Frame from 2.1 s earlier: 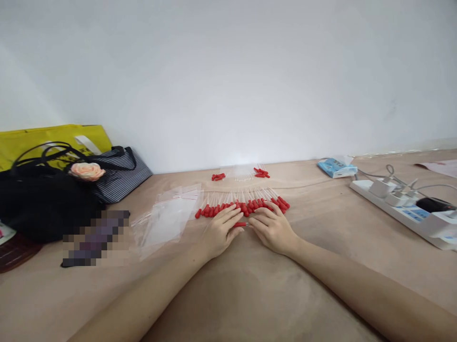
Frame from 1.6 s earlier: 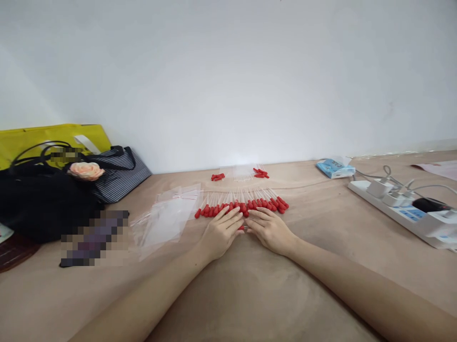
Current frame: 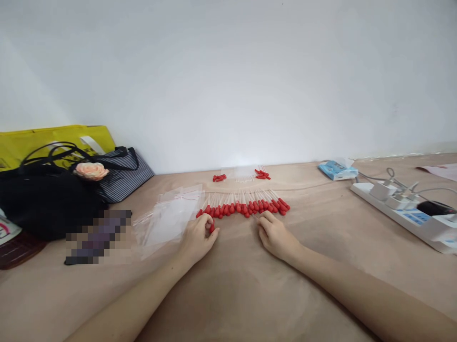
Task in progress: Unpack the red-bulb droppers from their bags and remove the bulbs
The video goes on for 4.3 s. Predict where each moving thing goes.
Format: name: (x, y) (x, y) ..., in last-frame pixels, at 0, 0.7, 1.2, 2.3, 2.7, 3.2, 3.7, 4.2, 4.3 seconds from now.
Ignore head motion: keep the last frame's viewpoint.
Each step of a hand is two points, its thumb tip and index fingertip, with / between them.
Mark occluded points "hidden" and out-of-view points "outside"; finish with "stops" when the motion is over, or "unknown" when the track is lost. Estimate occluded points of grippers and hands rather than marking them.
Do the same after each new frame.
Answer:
red rubber bulb: (212, 228) hidden hidden (199, 223) stops
clear glass dropper tube: (258, 223) (259, 231) (260, 237) stops
red rubber bulb: (199, 214) (207, 214) (214, 214) (242, 231) (243, 233) (243, 233) (234, 225) (194, 209) (194, 215)
clear glass dropper tube: (204, 201) hidden hidden (251, 231) (250, 233) (250, 233) (256, 223) stops
left hand: (216, 230)/(212, 228) (218, 214)/(214, 214) (217, 216)/(218, 216) (241, 233)/(245, 231) (239, 233)/(244, 232) (237, 234)/(243, 235) (230, 229)/(235, 227) (194, 212)/(192, 206) (194, 217)/(189, 213)
right hand: (263, 226)/(257, 230) (253, 235)/(250, 227) (267, 217)/(264, 205) (255, 231)/(246, 230) (255, 233)/(248, 231) (255, 234)/(248, 232) (262, 227)/(255, 221) (262, 225)/(250, 219) (262, 226)/(253, 226)

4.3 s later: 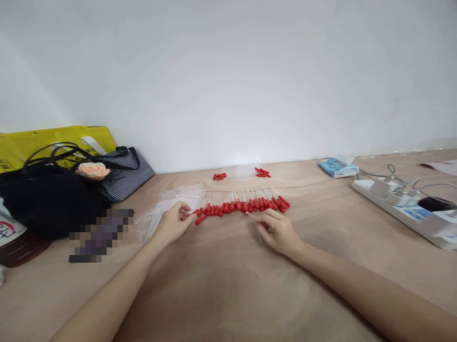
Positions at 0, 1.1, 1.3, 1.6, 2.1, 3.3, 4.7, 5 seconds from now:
red rubber bulb: (194, 213) (207, 222) (207, 222) (207, 222) (207, 222) hidden hidden hidden
red rubber bulb: (200, 212) (200, 212) (201, 211) (197, 206) (240, 227) (231, 230) (202, 227) (202, 227)
clear glass dropper tube: hidden (204, 201) (205, 201) (203, 196) (250, 224) (258, 223) hidden hidden
left hand: (195, 215)/(190, 211) (197, 210)/(194, 219) (200, 209)/(195, 215) (195, 205)/(191, 212) (238, 230)/(239, 231) (232, 231)/(237, 232) (211, 205)/(203, 210) (206, 203)/(203, 208)
right hand: (262, 223)/(253, 223) (247, 243)/(249, 235) (246, 247)/(245, 229) (254, 227)/(250, 221) (260, 231)/(253, 218) (267, 227)/(260, 227) (265, 224)/(258, 221) (266, 224)/(259, 219)

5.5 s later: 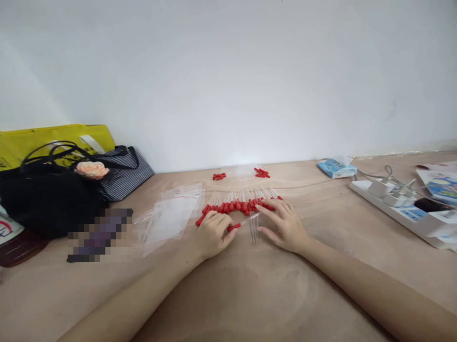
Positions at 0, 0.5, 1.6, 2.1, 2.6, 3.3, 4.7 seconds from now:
red rubber bulb: (234, 226) (241, 229) (243, 231) (208, 213) (206, 218) hidden hidden
clear glass dropper tube: (250, 219) (252, 228) (251, 231) (261, 216) (262, 222) hidden hidden
red rubber bulb: hidden (205, 210) (205, 210) hidden hidden (203, 205) (242, 228)
clear glass dropper tube: hidden hidden hidden hidden hidden (209, 197) (254, 227)
left hand: (234, 228)/(231, 230) (244, 232)/(246, 222) (239, 232)/(244, 236) (215, 213)/(214, 206) (212, 212)/(203, 217) (209, 207)/(205, 205) (245, 233)/(248, 223)
right hand: (261, 228)/(257, 208) (257, 230)/(250, 226) (260, 232)/(252, 232) (269, 224)/(257, 214) (268, 224)/(261, 222) (250, 233)/(254, 220) (259, 227)/(253, 224)

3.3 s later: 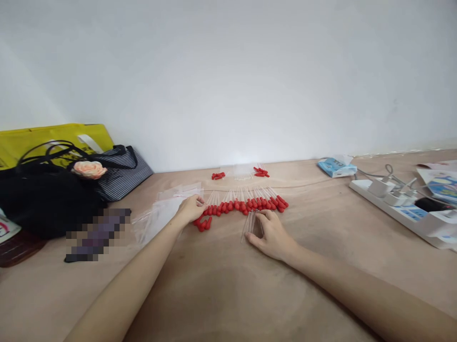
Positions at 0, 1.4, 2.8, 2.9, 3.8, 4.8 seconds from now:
red rubber bulb: (201, 205) (240, 228) (227, 228) (233, 226) (200, 204) hidden
clear glass dropper tube: (208, 197) (252, 227) (262, 221) (261, 216) (265, 222) hidden
left hand: (207, 206)/(204, 205) (243, 233)/(246, 223) (226, 228)/(229, 230) (234, 228)/(238, 231) (208, 206)/(204, 215) (208, 208)/(202, 213)
right hand: (249, 233)/(252, 220) (258, 227)/(252, 224) (268, 220)/(266, 221) (268, 217)/(263, 215) (273, 223)/(262, 223) (273, 218)/(264, 219)

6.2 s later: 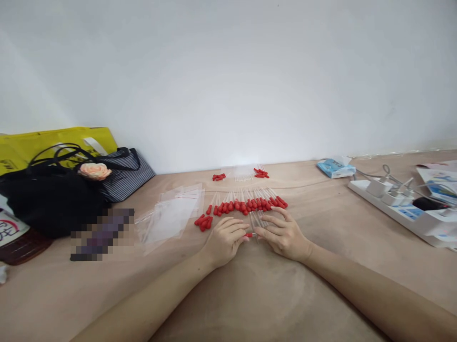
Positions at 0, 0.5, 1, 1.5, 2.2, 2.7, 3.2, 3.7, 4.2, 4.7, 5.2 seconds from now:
red rubber bulb: (248, 236) (216, 213) (195, 210) hidden hidden hidden hidden hidden hidden hidden hidden
clear glass dropper tube: (256, 236) (263, 210) (264, 221) hidden hidden hidden hidden hidden hidden hidden hidden
red rubber bulb: (208, 210) (208, 210) (208, 210) (208, 210) (215, 199) (248, 228) (245, 234) (244, 237) (229, 225) (194, 205) hidden
clear glass dropper tube: (213, 199) (213, 199) (213, 199) (213, 199) (224, 192) (257, 226) (254, 234) (253, 236) (259, 225) (251, 219) hidden
left hand: (248, 238)/(251, 236) (219, 215)/(223, 209) (203, 212)/(198, 211) (207, 208)/(204, 212) (216, 202)/(216, 203) (247, 231)/(245, 230) (247, 236)/(249, 230) (244, 239)/(246, 234) (230, 225)/(236, 223) (205, 204)/(200, 205) (208, 205)/(203, 212)
right hand: (260, 236)/(252, 234) (271, 218)/(263, 207) (264, 221)/(260, 222) (252, 231)/(257, 224) (259, 223)/(260, 212) (258, 229)/(253, 225) (258, 232)/(254, 232) (257, 235)/(256, 236) (265, 228)/(259, 224) (254, 222)/(249, 224) (238, 242)/(247, 231)

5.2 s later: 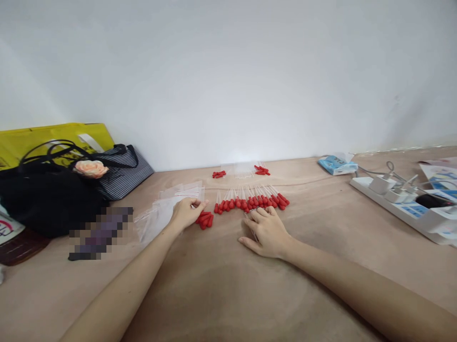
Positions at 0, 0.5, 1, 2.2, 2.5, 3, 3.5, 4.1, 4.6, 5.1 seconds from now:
red rubber bulb: (216, 208) (216, 205) (214, 209) (244, 234) (233, 229) (199, 200) hidden hidden hidden hidden
clear glass dropper tube: (218, 196) (219, 195) (229, 190) (253, 233) (262, 226) (258, 216) hidden hidden hidden hidden
glass dropper with red bulb: hidden hidden hidden (214, 204) (214, 204) (214, 204) (214, 204) (215, 199) (244, 213) (250, 215)
left hand: (208, 203)/(204, 210) (224, 204)/(218, 211) (220, 206)/(218, 210) (241, 235)/(245, 237) (233, 230)/(237, 233) (200, 204)/(198, 199) (201, 202)/(197, 206) (215, 202)/(209, 209) (235, 222)/(233, 227) (241, 223)/(241, 228)
right hand: (240, 240)/(248, 228) (239, 244)/(245, 218) (267, 214)/(267, 198) (260, 235)/(257, 234) (267, 228)/(264, 228) (263, 221)/(255, 217) (247, 231)/(251, 227) (236, 250)/(243, 214) (259, 215)/(261, 196) (261, 218)/(261, 197)

